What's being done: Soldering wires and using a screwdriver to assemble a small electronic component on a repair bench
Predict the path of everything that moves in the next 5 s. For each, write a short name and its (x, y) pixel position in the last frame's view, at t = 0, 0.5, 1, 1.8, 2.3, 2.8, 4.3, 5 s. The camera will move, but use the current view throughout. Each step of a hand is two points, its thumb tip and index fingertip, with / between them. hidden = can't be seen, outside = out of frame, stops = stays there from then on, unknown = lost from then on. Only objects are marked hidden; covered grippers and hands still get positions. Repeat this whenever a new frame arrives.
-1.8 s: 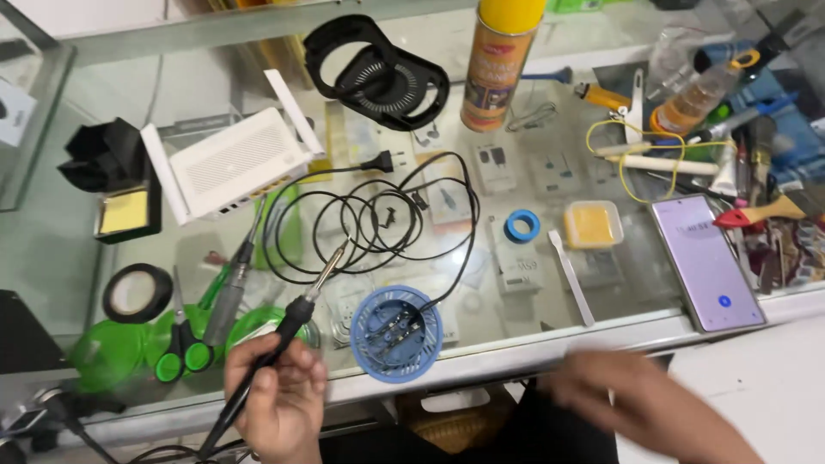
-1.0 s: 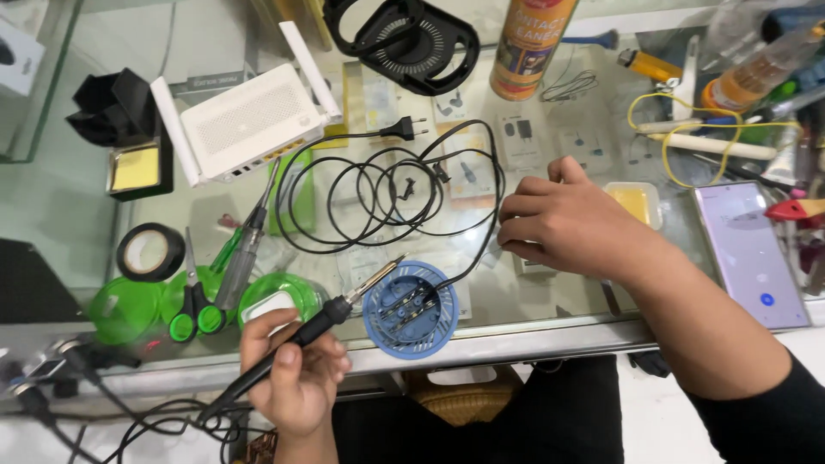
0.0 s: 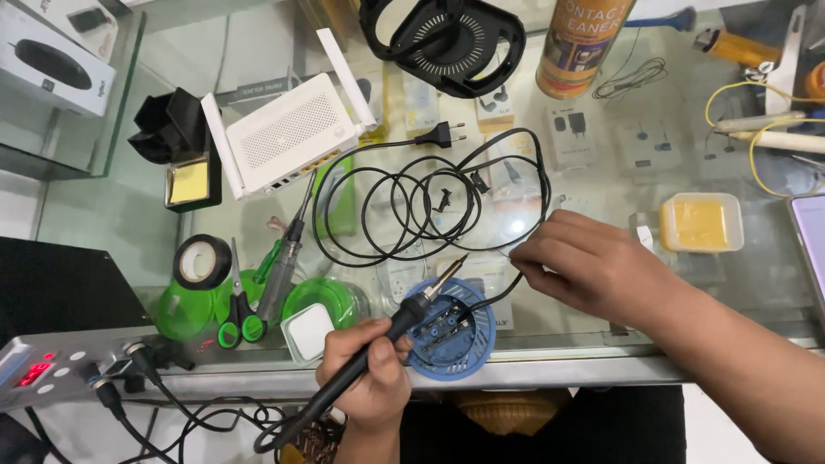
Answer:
black soldering iron: (380, 345) (380, 342) (379, 336) (380, 337) (380, 335) (381, 336) (343, 367) (345, 365)
left hand: (380, 342)/(381, 327) (379, 335)/(382, 321) (377, 334)/(381, 319) (379, 332)/(383, 319) (380, 332)/(384, 319) (378, 332)/(381, 318) (347, 354)/(360, 349) (351, 352)/(364, 348)
right hand: (518, 265)/(519, 257) (516, 269)/(514, 260) (518, 267)/(515, 256) (518, 267)/(516, 259) (519, 268)/(517, 259) (518, 267)/(516, 259) (493, 291)/(477, 289) (501, 293)/(485, 291)

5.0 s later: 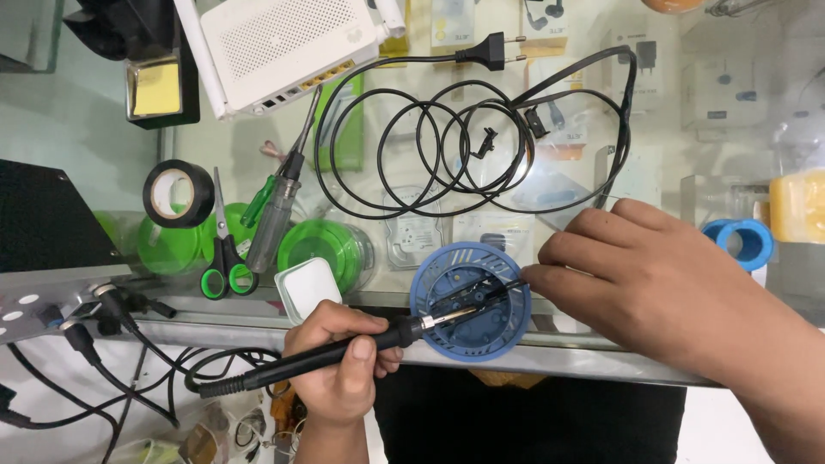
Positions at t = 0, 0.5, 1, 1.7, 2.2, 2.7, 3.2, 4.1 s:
black soldering iron: (356, 348) (353, 347) (354, 346) (346, 280) (350, 277) (350, 276) (345, 286) (346, 286)
left hand: (364, 337)/(379, 326) (362, 337)/(374, 326) (363, 335)/(378, 326) (358, 261)/(369, 280) (364, 254)/(375, 276) (359, 256)/(375, 274) (362, 269)/(374, 279) (364, 268)/(376, 280)
right hand: (557, 277)/(536, 273) (511, 318)/(505, 280) (509, 317)/(504, 279) (494, 370)/(483, 239) (493, 340)/(482, 254) stops

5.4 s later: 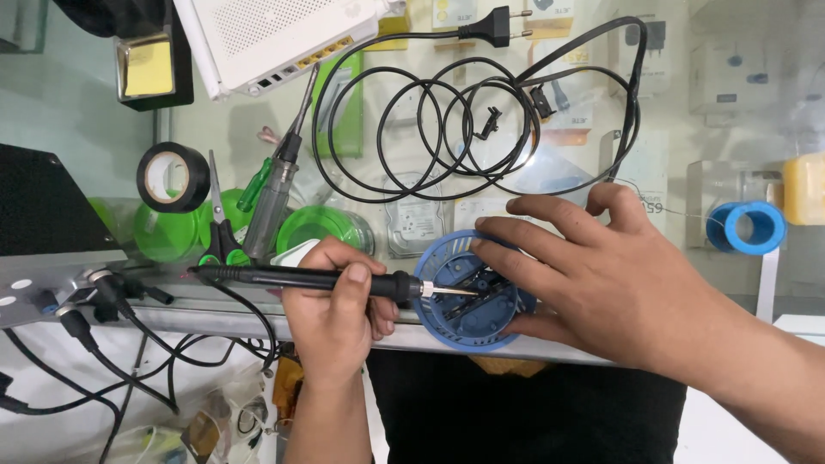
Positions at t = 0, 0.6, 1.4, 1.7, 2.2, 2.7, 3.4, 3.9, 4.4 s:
black soldering iron: (343, 281) (380, 373) (375, 365) (374, 370) (382, 387) (350, 349) (352, 346) (352, 336) (337, 289)
left hand: (361, 261)/(374, 273) (412, 353)/(414, 337) (408, 348)/(407, 330) (407, 356)/(404, 336) (415, 387)/(413, 362) (381, 344)/(376, 321) (383, 340)/(377, 316) (375, 330)/(372, 315) (344, 267)/(370, 281)

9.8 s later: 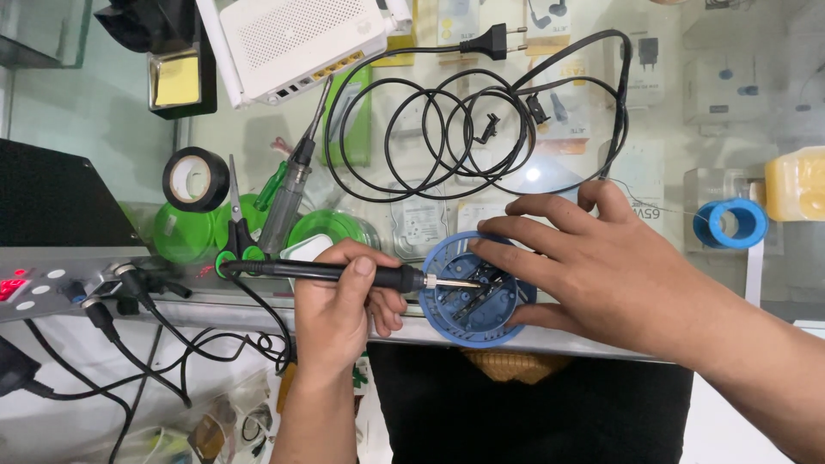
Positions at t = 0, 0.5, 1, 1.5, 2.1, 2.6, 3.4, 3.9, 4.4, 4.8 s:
black soldering iron: (355, 273) (356, 274) (356, 274) (352, 272) (352, 272) (350, 273) (352, 274) (343, 311) (359, 302) (359, 297)
left hand: (367, 257)/(389, 266) (370, 256)/(391, 267) (370, 256)/(392, 265) (363, 255)/(387, 265) (365, 252)/(389, 266) (363, 253)/(386, 265) (358, 257)/(385, 265) (354, 304)/(373, 289) (375, 293)/(387, 285) (377, 289)/(387, 282)

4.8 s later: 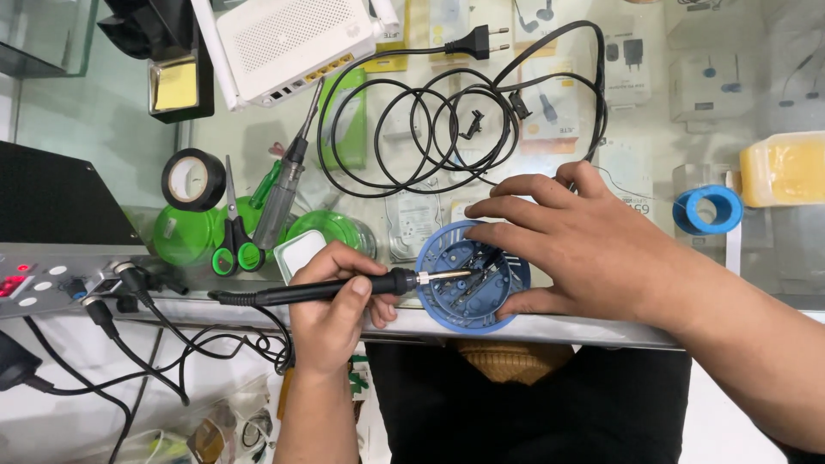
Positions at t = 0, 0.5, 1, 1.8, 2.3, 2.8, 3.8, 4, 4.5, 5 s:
black soldering iron: (348, 287) (347, 288) (347, 289) (349, 289) (349, 290) (351, 290) (350, 293) (333, 295) (241, 310) (52, 103)
left hand: (365, 278)/(376, 273) (362, 279)/(375, 273) (362, 280)/(374, 275) (363, 280)/(377, 274) (365, 281)/(377, 275) (367, 279)/(380, 276) (368, 284)/(380, 280) (352, 284)/(365, 280) (245, 297)/(250, 280) (45, 104)/(51, 76)
right hand: (497, 319)/(471, 230) (499, 318)/(469, 230) (500, 319)/(470, 230) (500, 319)/(469, 231) (501, 320)/(470, 231) (500, 318)/(468, 230) (501, 318)/(469, 231) (500, 318)/(468, 230) (507, 317)/(469, 218) (517, 313)/(481, 208)

